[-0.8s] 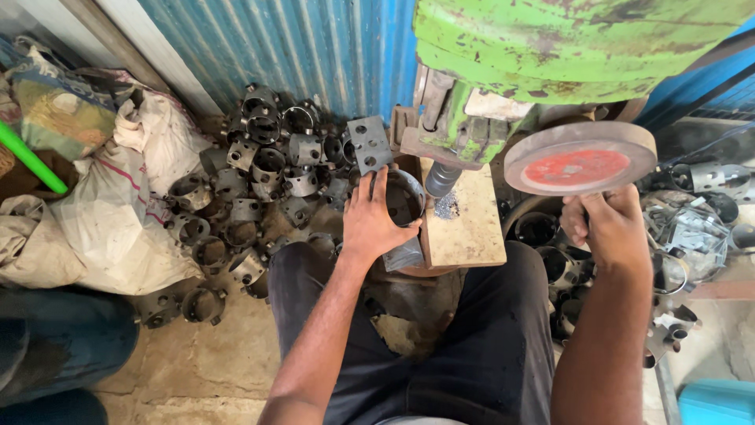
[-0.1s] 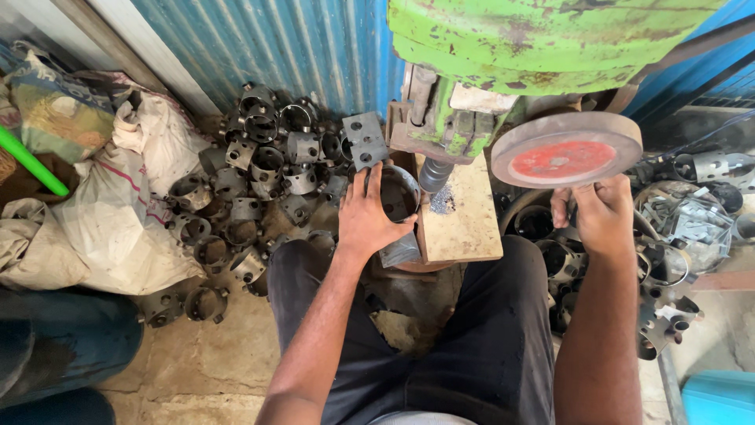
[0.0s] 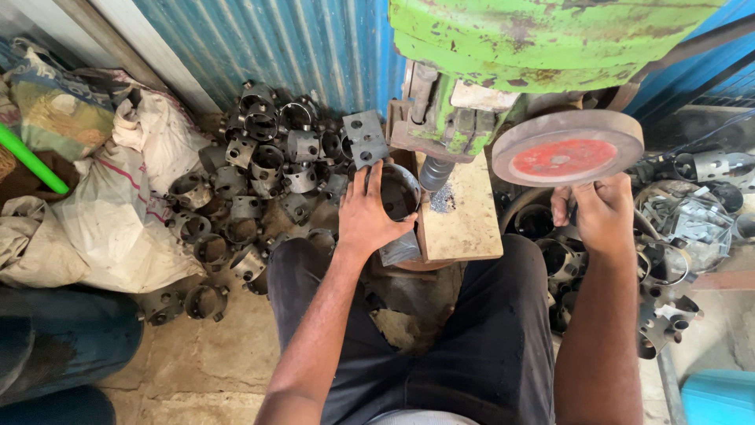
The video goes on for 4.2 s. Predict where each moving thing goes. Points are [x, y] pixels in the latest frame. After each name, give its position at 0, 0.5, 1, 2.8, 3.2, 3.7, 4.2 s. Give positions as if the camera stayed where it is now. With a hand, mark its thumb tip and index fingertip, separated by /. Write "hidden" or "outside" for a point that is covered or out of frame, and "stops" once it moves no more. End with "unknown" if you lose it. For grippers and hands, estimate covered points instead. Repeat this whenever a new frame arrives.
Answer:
drill press feed lever: [573, 208] [571, 208] [568, 207] [704, 105] [673, 167] [645, 174] [639, 180]
right hand: [575, 169]/[560, 188] [570, 171]/[559, 186] [568, 166]/[557, 182] outside/[728, 135] [721, 160]/[685, 146] [675, 157]/[653, 150] [665, 170]/[644, 169]

